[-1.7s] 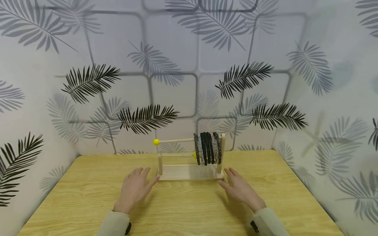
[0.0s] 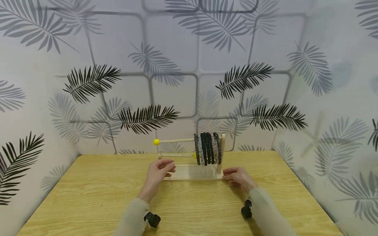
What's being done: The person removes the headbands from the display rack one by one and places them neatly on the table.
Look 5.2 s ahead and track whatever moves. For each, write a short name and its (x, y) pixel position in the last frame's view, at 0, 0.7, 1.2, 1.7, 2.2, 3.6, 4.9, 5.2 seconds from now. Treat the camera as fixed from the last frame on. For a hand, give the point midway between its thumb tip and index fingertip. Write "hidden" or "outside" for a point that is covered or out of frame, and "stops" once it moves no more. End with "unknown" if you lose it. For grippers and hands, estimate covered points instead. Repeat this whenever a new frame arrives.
dark gray beaded headband: (197, 149) (197, 149) (197, 149) (197, 149) (197, 148) (185, 149) (165, 149) (164, 148)
left hand: (176, 159) (186, 156) (192, 154) (198, 151) (201, 151) (188, 149) (168, 147) (166, 146)

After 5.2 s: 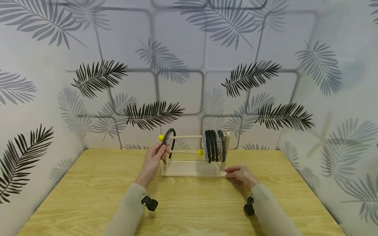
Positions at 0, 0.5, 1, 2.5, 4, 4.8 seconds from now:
dark gray beaded headband: (168, 144) (164, 143) (157, 142) (133, 154) (117, 161) (112, 159)
left hand: (170, 143) (165, 141) (162, 141) (140, 153) (127, 162) (122, 160)

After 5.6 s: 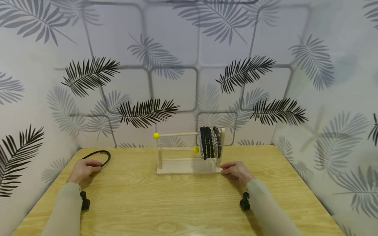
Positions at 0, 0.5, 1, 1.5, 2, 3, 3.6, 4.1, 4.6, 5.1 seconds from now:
left hand: (110, 162) (108, 163) (106, 160) (111, 152) (123, 151) (143, 149) (154, 148) (161, 148) (171, 148) (180, 147)

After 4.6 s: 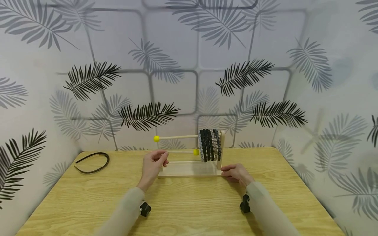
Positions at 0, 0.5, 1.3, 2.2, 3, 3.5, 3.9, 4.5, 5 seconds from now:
silver-blue beaded headband: (200, 146) (200, 146) (200, 146) (200, 145) (196, 146) (188, 148) (181, 148) (169, 145) (165, 145)
left hand: (171, 150) (181, 149) (195, 150) (202, 147) (201, 147) (193, 146) (187, 145) (175, 142) (168, 142)

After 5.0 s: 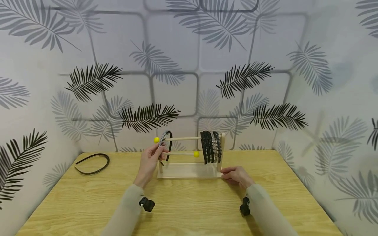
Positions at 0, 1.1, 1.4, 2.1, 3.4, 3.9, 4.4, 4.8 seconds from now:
silver-blue beaded headband: (165, 147) (151, 144) (149, 144) (140, 150) (137, 159) (131, 161) (127, 161) (126, 161)
left hand: (168, 143) (157, 142) (156, 145) (150, 152) (146, 158) (143, 162) stops

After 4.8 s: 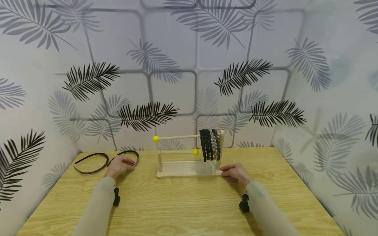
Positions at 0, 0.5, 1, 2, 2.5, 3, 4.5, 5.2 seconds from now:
left hand: (140, 162) (140, 162) (140, 156) (152, 151) (159, 151) (161, 152) (164, 147) (186, 148)

